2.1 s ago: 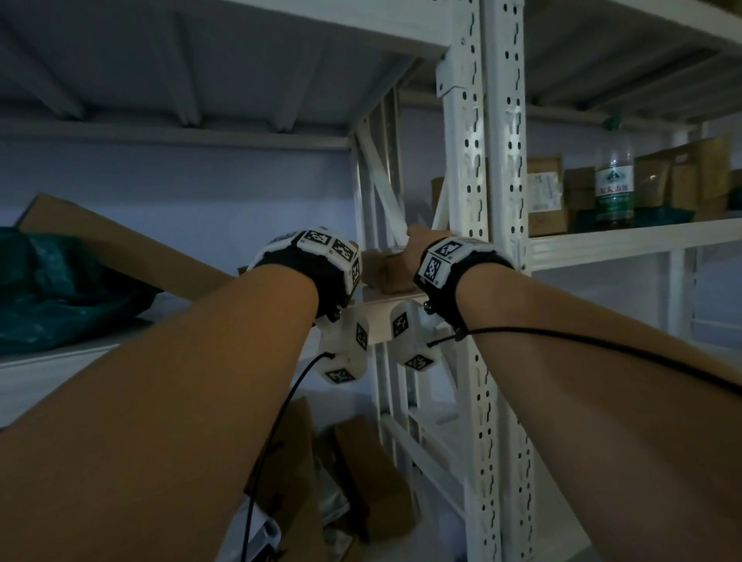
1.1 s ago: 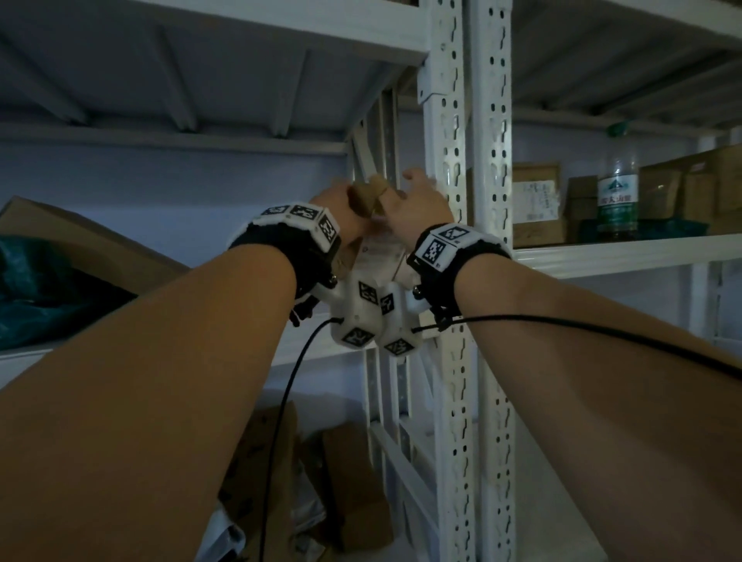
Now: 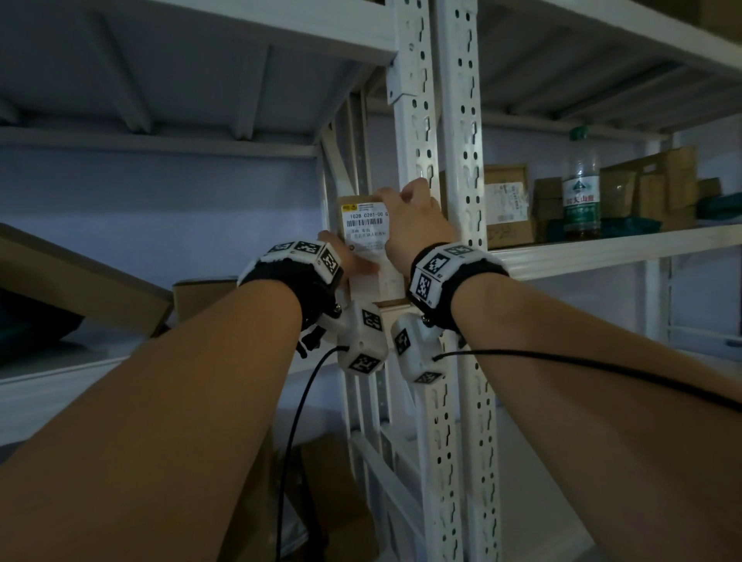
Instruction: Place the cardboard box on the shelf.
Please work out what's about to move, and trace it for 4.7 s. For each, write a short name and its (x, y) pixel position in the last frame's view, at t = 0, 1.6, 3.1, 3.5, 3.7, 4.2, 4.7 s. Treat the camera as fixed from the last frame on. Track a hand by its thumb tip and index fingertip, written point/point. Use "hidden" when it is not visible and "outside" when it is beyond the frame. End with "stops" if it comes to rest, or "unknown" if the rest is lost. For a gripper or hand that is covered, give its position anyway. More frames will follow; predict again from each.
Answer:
small cardboard box with shipping label: (205, 298) (205, 298) (224, 301) (246, 303) (255, 289) (245, 248) (276, 257)
right hand: (392, 240)/(382, 196) (405, 233)/(395, 210) (258, 297)/(246, 266) (265, 326)/(260, 271) (284, 288)/(283, 256) (270, 199)/(272, 219) (321, 207)/(314, 193)

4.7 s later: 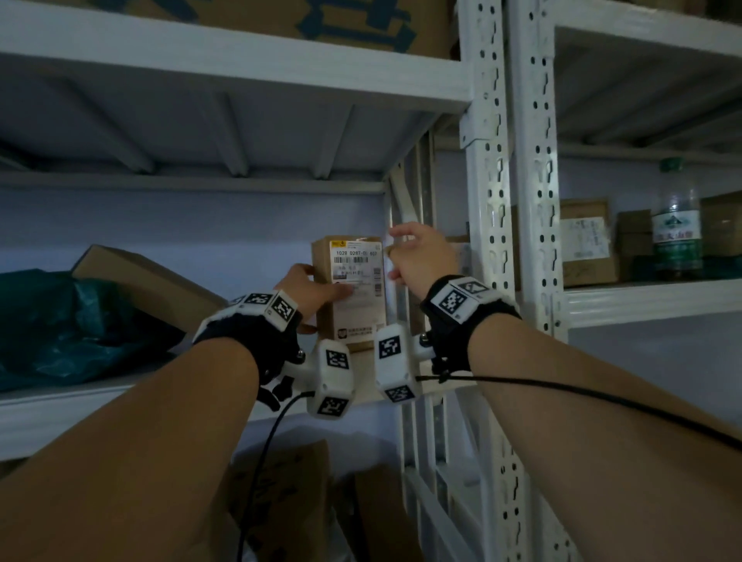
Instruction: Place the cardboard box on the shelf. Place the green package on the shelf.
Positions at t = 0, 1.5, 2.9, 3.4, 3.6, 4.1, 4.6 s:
small cardboard box with shipping label: (351, 291) (390, 289) (381, 275) stops
wide cardboard box labelled 12V4A-5525: (151, 290) (151, 290) hidden (183, 305) (186, 300) (217, 297) (235, 309)
left hand: (353, 288)/(317, 270) (382, 309)/(374, 290) unknown
right hand: (393, 245)/(386, 231) (445, 268)/(435, 232) (245, 315)/(241, 288) (237, 319)/(240, 304) (250, 317)/(251, 293) (268, 326)/(274, 293) (302, 279)/(291, 249)

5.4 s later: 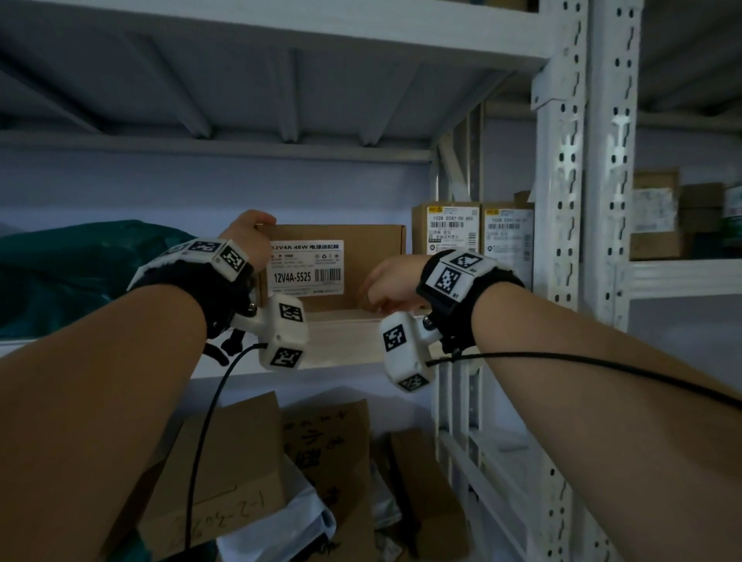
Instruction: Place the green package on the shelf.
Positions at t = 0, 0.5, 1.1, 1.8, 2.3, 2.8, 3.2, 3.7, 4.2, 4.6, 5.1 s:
green plastic package with white label: (81, 272) (81, 272) (81, 272) (81, 272) (81, 272) (81, 272) (81, 272) (83, 281) (79, 263) outside outside
left hand: (255, 241)/(274, 219) (261, 239)/(280, 219) (265, 231)/(286, 211) (260, 233)/(273, 216) (293, 268)/(254, 244) (228, 215)/(217, 183) (183, 220)/(153, 225) (131, 276)/(133, 269) (18, 209)/(24, 201) outside outside
right hand: (366, 302)/(364, 303) (372, 310)/(367, 302) (378, 305)/(368, 304) (396, 291)/(407, 295) (390, 295)/(396, 301) (326, 291)/(321, 295) (241, 299)/(242, 305) (230, 304)/(219, 309) (133, 313)/(180, 220) (70, 300)/(115, 173) (70, 253)/(160, 201)

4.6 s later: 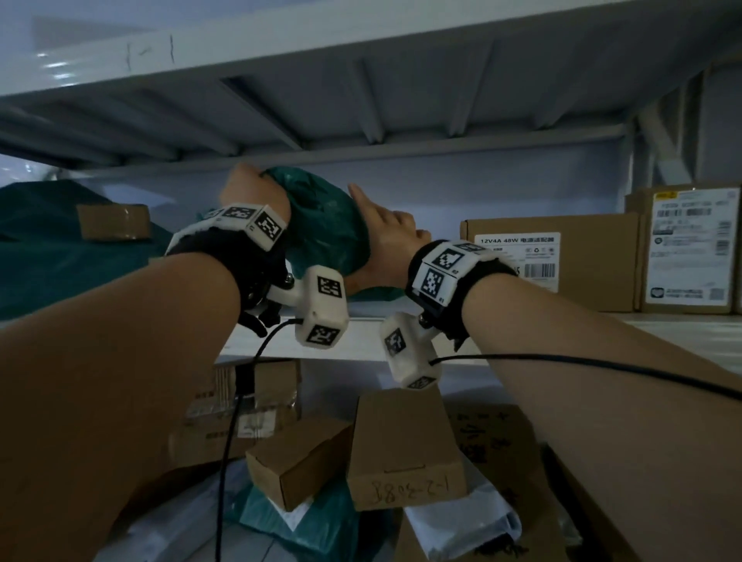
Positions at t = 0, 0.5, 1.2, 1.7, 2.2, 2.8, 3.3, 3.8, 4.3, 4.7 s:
green plastic package with white label: (315, 227) (310, 223) (342, 241) (349, 239) (358, 237) (371, 235) (376, 237) (384, 236) stops
left hand: (260, 171)/(273, 189) (257, 167)/(244, 165) (306, 278)/(298, 276) (309, 275)/(304, 277) (318, 268)/(308, 272) (322, 312)/(309, 276) (328, 303)/(313, 298) (326, 302)/(312, 305) (325, 299)/(299, 292) (320, 303)/(290, 308)
right hand: (328, 289)/(352, 184) (325, 251)/(374, 205) (403, 265)/(406, 267) (429, 274)/(426, 285) (425, 267)/(440, 292) (445, 256)/(459, 254) (462, 266)/(463, 254) (463, 269)/(470, 255) (443, 260)/(453, 284) (440, 276)/(452, 294)

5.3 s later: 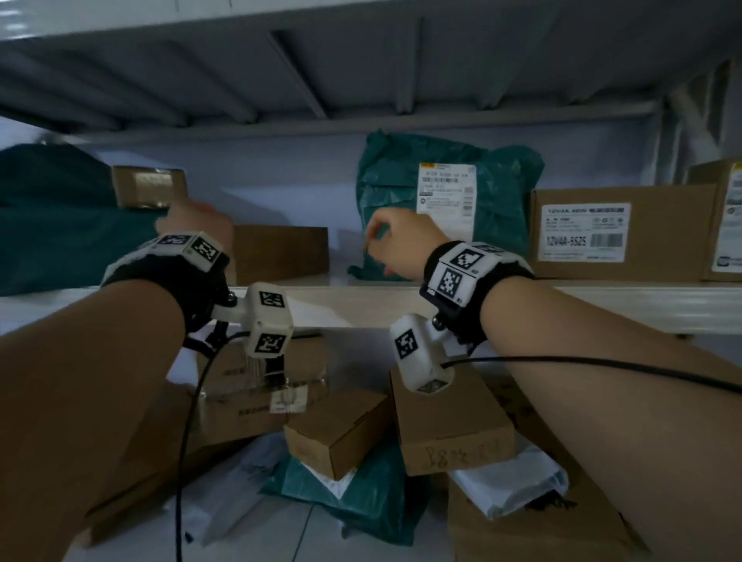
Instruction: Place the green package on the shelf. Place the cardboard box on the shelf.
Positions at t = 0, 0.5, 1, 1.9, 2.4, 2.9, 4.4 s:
tall cardboard box with white label: (267, 251) (230, 254) (253, 240) (268, 205) (296, 211) (308, 209) (311, 194)
left hand: (211, 223)/(212, 231) (205, 228)/(193, 225) (248, 232)/(254, 223) (247, 190)/(244, 170) (278, 224)/(273, 204) (290, 268)/(290, 227) (264, 257)/(263, 263)
right hand: (364, 241)/(365, 242) (225, 239)/(262, 241) (274, 196)/(301, 229) (281, 178)/(308, 172) (296, 217)/(324, 194) (336, 245)/(343, 227) (328, 245)/(325, 262)

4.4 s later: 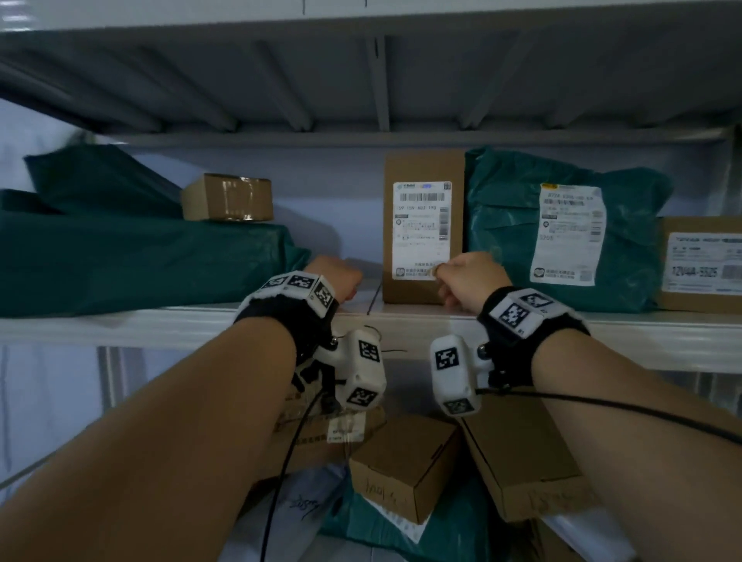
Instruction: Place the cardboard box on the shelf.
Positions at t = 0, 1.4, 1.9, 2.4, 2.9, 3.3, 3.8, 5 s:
small taped cardboard box: (227, 198) (243, 196) (252, 191) (260, 175) (295, 207) (323, 239) (332, 247) (350, 245)
left hand: (355, 277)/(360, 284) (195, 201)/(201, 176) (205, 217)/(221, 172) (231, 202)/(210, 126) (294, 219)/(271, 206) (320, 249)/(308, 247) (323, 264)/(324, 259) (330, 282)/(327, 286)
right hand: (435, 268)/(435, 286) (229, 200)/(283, 170) (240, 190)/(284, 174) (292, 138)/(293, 188) (328, 125)/(330, 158) (377, 235)/(375, 245) (378, 283)/(379, 294) (385, 283)/(389, 294)

